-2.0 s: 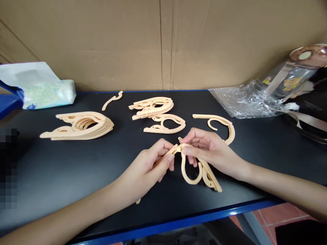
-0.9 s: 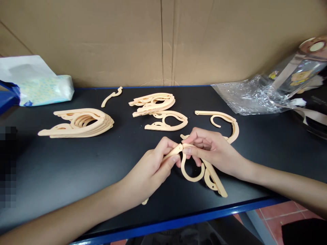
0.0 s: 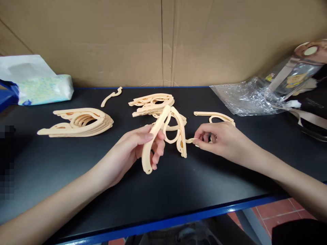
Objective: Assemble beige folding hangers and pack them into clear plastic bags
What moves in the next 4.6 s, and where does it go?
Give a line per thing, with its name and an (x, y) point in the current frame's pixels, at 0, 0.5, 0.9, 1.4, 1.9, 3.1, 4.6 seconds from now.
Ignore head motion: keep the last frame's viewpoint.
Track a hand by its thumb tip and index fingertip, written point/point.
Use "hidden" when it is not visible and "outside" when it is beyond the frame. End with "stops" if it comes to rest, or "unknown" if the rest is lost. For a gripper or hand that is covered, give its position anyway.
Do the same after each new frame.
beige folding hanger: (166, 122) (169, 122) (169, 123) (166, 124) (160, 119) (164, 120) (176, 153)
small beige hanger clip arm: (197, 142) (220, 136) (198, 170) (201, 163) (195, 163) (194, 146) (192, 151)
left hand: (159, 134)/(164, 142) (164, 135)/(171, 142) (172, 151)/(176, 143) (173, 149)/(173, 142) (170, 145)/(171, 142) (175, 151)/(175, 147) (181, 151)/(170, 153)
right hand: (194, 142)/(197, 144) (208, 122)/(221, 127) (184, 164)/(194, 163) (188, 156)/(195, 155) (187, 145)/(187, 146) (188, 146)/(184, 145) (187, 158)/(193, 147)

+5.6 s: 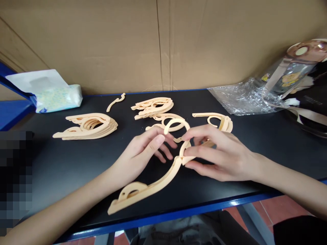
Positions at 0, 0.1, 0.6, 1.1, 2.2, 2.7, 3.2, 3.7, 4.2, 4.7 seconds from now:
beige folding hanger: (179, 160) (177, 161) (157, 168) (161, 162) (161, 154) (162, 157) (162, 155) (157, 148) (149, 159) (139, 159)
small beige hanger clip arm: (179, 140) (179, 140) (179, 140) (179, 140) (179, 140) (179, 140) (179, 140) (179, 140) (187, 144) (191, 143)
left hand: (170, 140)/(177, 145) (184, 153)/(179, 165) (165, 137)/(166, 149) (165, 132)/(169, 145) (169, 135)/(175, 133) (171, 143)/(180, 140) (172, 145)/(178, 141) (168, 137)/(168, 146) (156, 142)/(140, 151) (181, 169)/(180, 173)
right hand: (190, 160)/(190, 159) (185, 164)/(188, 163) (183, 158)/(183, 159) (210, 163)/(213, 166) (188, 147)/(190, 146) (191, 153)/(192, 150) (189, 154)/(192, 153) (185, 150)/(184, 140) (187, 146)/(186, 144) (192, 137)/(192, 142)

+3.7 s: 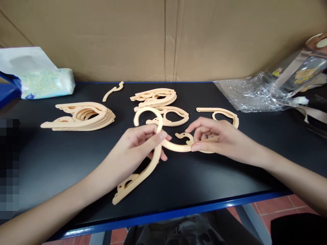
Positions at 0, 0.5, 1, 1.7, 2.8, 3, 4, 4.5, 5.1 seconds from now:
beige folding hanger: (159, 144) (149, 155) (138, 154) (131, 152) (132, 150) (132, 150) (131, 149) (132, 149) (135, 147)
small beige hanger clip arm: (189, 140) (190, 141) (197, 140) (198, 150) (195, 159) (196, 160) (194, 156) (196, 161) (195, 160)
left hand: (172, 132)/(172, 142) (157, 137)/(140, 146) (184, 167)/(182, 170) (182, 157)/(177, 157) (183, 162)/(186, 160) (181, 162)/(184, 160) (181, 159)/(186, 154) stops
right hand: (190, 147)/(188, 137) (190, 142)/(189, 140) (198, 134)/(197, 138) (195, 157)/(214, 161) (193, 168)/(203, 168) (193, 168)/(207, 171) (192, 162)/(215, 164) (193, 170)/(205, 178) (193, 163)/(202, 163)

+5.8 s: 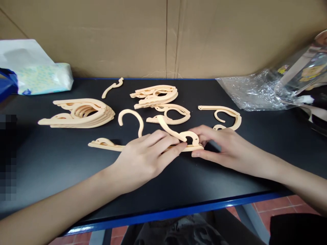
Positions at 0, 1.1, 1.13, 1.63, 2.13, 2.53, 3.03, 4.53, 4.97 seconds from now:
beige folding hanger: (143, 140) (196, 149) (195, 149) (183, 140) (172, 132) (160, 79) hidden hidden hidden
beige folding hanger: (171, 114) (171, 114) (171, 114) (171, 114) (171, 114) (171, 114) (171, 114) (180, 138) (179, 149)
stack of folded beige hangers: (155, 95) (155, 95) (155, 95) (155, 95) (155, 95) (155, 95) hidden (164, 93) (165, 94)
left hand: (172, 151)/(184, 145) (176, 155)/(182, 135) (176, 155)/(181, 135) (178, 155)/(179, 124) (165, 142)/(169, 115) (164, 89)/(155, 84) unknown
right hand: (193, 154)/(185, 136) (202, 117)/(196, 115) (199, 125)/(193, 121) (191, 143)/(183, 135) (199, 129)/(187, 123) (196, 141)/(187, 141) (197, 137)/(190, 137) (186, 154)/(178, 134) (182, 163)/(171, 132)

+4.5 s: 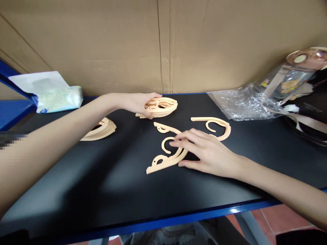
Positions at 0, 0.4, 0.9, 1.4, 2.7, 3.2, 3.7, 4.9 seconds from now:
beige folding hanger: (171, 148) (171, 158) (175, 102) (160, 104) hidden hidden hidden hidden
small beige hanger clip arm: hidden hidden hidden hidden (113, 102) (115, 79) (162, 141) (152, 157)
beige folding hanger: (216, 127) (216, 127) (216, 127) (216, 127) (216, 127) (216, 127) (216, 127) (194, 166)
left hand: (153, 118)/(162, 96) (153, 121)/(160, 94) (144, 124)/(148, 92) (142, 122)/(142, 92) (116, 101)/(115, 101) (114, 91)/(113, 89) (158, 146)/(167, 136) (166, 164)/(154, 156)
right hand: (178, 163)/(171, 144) (175, 172)/(165, 143) (177, 116)/(174, 88) (165, 117)/(160, 96) unknown

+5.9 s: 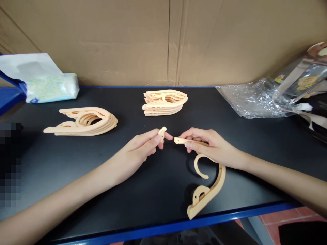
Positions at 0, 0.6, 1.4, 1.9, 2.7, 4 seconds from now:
small beige hanger clip arm: (161, 135) (162, 147) (164, 148) (165, 146) (162, 148) (150, 183)
beige folding hanger: (211, 174) (212, 177) (231, 176) (228, 176) (227, 176) (180, 142)
left hand: (164, 132)/(171, 143) (172, 148)/(169, 156) (172, 147)/(178, 152) (174, 144)/(177, 150) (169, 140)/(174, 139) (165, 141)/(153, 136)
right hand: (185, 144)/(179, 143) (183, 148)/(177, 146) (186, 147)/(175, 148) (187, 146)/(176, 148) (183, 145)/(177, 141) (194, 157)/(182, 149)

